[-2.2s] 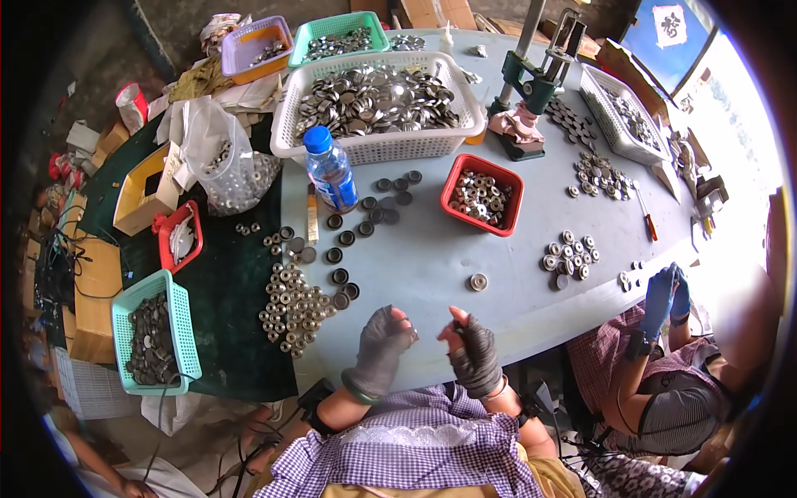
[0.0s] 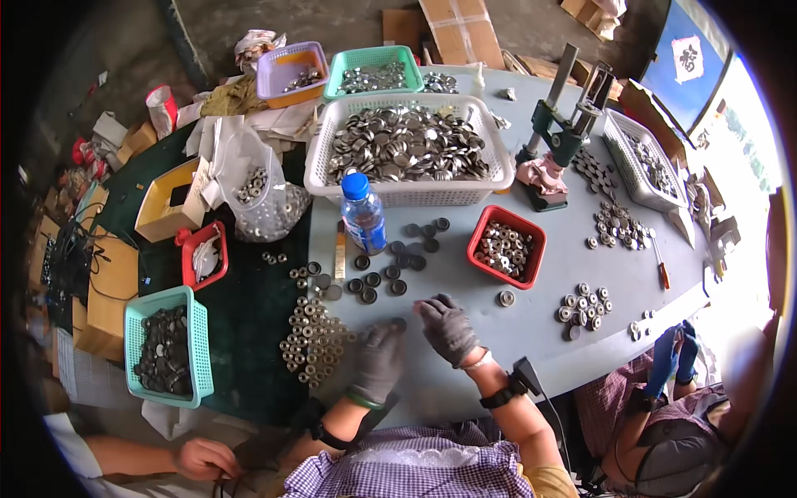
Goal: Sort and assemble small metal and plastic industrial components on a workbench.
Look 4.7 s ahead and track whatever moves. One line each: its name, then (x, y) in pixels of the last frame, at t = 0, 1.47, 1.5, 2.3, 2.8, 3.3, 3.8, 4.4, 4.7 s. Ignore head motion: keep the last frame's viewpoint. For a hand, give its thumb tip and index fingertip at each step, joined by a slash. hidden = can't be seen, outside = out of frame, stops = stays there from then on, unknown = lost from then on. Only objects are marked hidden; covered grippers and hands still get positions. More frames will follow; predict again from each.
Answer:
bunch of black caps: (391, 266) (384, 277) (388, 280) (419, 330) stops
left hand: (400, 348)/(400, 334) (315, 273)/(314, 262) (316, 274)/(315, 263) (385, 326)/(379, 308) (402, 361)/(402, 343) (346, 307)/(338, 289) (356, 293)/(349, 277) (358, 265)/(357, 260) (376, 302)/(376, 292)
right hand: (428, 323)/(421, 309) (373, 305)/(367, 292) (377, 307)/(372, 295) (452, 323)/(442, 308) (475, 301)/(471, 282) (417, 281)/(411, 263) (408, 283)/(400, 269) (479, 309)/(471, 293) (474, 324)/(469, 313)

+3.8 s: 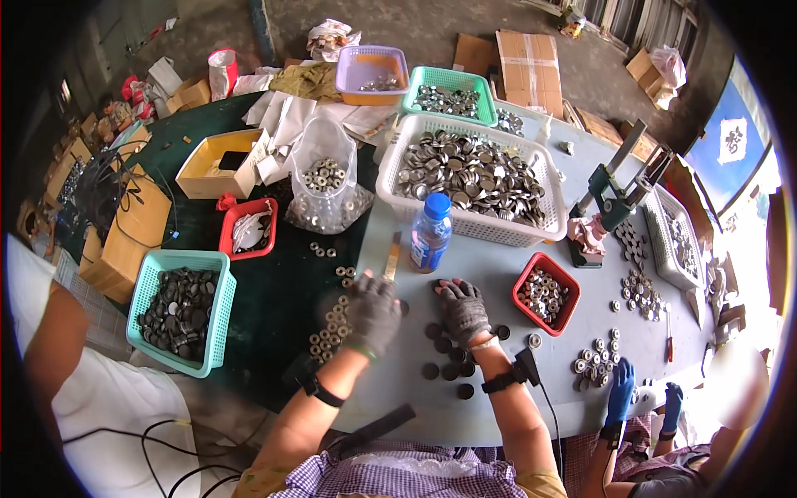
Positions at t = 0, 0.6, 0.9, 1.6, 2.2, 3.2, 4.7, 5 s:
left hand: (397, 305)/(395, 288) (402, 279)/(401, 274) (412, 317)/(415, 308) (376, 378)/(375, 376) (393, 385)/(393, 380) stops
right hand: (446, 306)/(441, 292) (506, 345)/(504, 329) (498, 357)/(497, 346) (390, 348)/(387, 339) (502, 358)/(505, 351) (496, 352)/(499, 349) (420, 339)/(419, 323) (430, 321)/(432, 314)

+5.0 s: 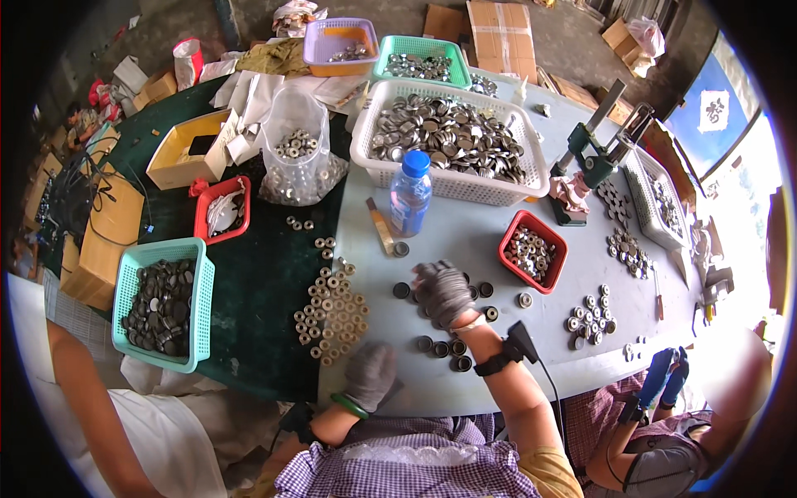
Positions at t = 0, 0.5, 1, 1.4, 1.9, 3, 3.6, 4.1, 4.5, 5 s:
left hand: (391, 353)/(389, 352) (391, 352)/(391, 350) (405, 353)/(417, 360) (422, 377)/(418, 376) (416, 375)/(416, 374) (417, 376)/(416, 374) (428, 387)/(426, 381) stops
right hand: (419, 286)/(420, 279) (464, 308)/(466, 303) (412, 317)/(405, 306) (371, 312)/(366, 307) (390, 326)/(383, 317) (483, 292)/(485, 287) (384, 328)/(380, 310) (456, 306)/(455, 298) (465, 292)/(466, 283) (463, 293)/(464, 289)

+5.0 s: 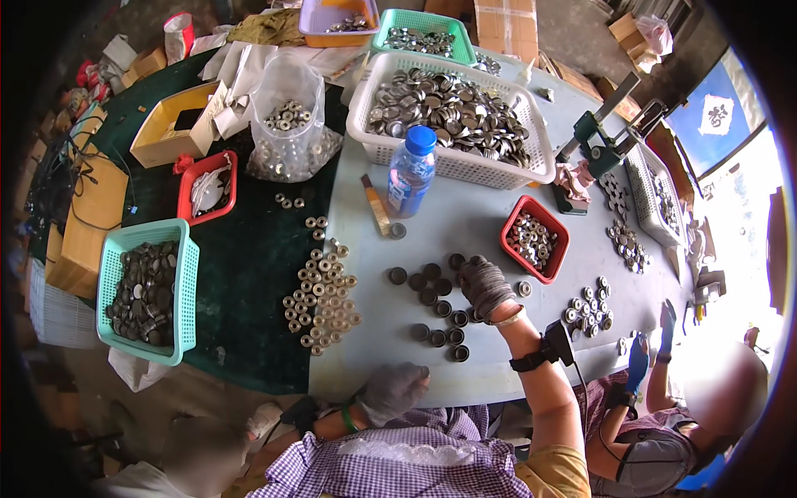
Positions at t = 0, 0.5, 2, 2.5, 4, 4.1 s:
right hand: (461, 279)/(462, 275) (362, 285)/(357, 274) (458, 263)/(459, 260) (446, 264)/(448, 256) (481, 311)/(487, 299) (482, 311)/(488, 300)

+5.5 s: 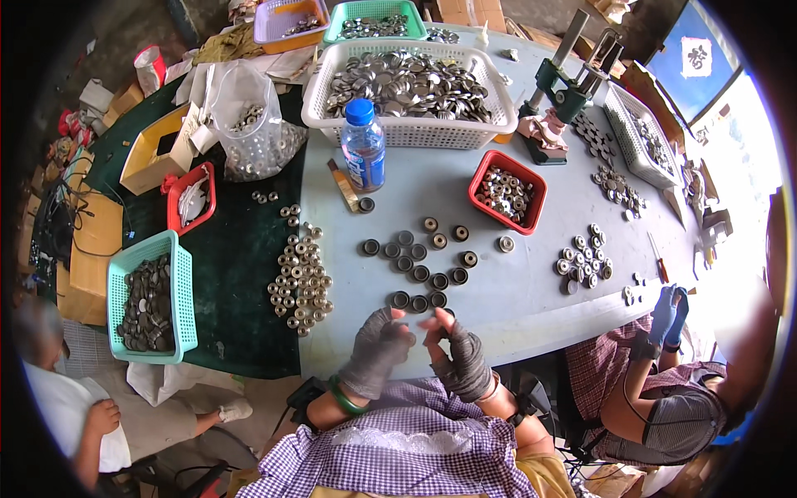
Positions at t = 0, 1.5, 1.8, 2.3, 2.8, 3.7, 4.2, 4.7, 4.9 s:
left hand: (407, 340)/(400, 315) (410, 348)/(402, 330) (409, 349)/(402, 331) (408, 348)/(402, 334) (409, 364)/(406, 361) stops
right hand: (430, 343)/(437, 310) (462, 279)/(460, 272) (460, 280)/(458, 275) (454, 280)/(450, 274) (329, 305)/(331, 293) (443, 293)/(439, 283) (440, 294)/(443, 290) (360, 285)/(353, 273) (337, 284)/(328, 277)

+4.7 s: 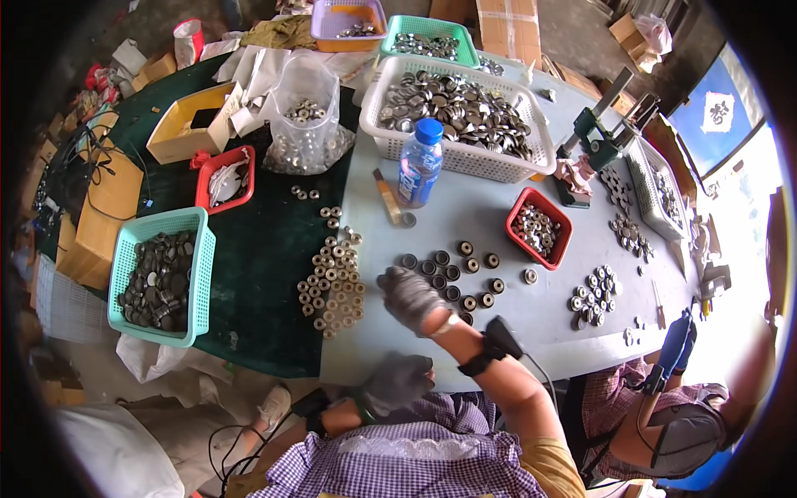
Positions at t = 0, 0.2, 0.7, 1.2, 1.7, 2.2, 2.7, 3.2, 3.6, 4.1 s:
round black cap: (467, 337) (467, 337) (467, 337) (467, 337) (466, 337) (509, 308) (511, 321) stops
small metal ring insert: hidden hidden (486, 328) (471, 334) (469, 334) (492, 327) (513, 320) stops
left hand: (432, 377)/(431, 371) (431, 377)/(430, 371) (427, 378)/(425, 374) (429, 375)/(426, 369) (429, 375)/(427, 369) (430, 378)/(428, 372) (438, 392)/(440, 382) stops
right hand: (389, 296)/(383, 283) (364, 291)/(356, 284) (482, 336)/(484, 323) (468, 345)/(469, 339) (467, 343)/(466, 338) (493, 320)/(496, 304) (366, 317)/(368, 308) (475, 325)/(475, 313) (469, 326)/(467, 317) (462, 327)/(459, 317)

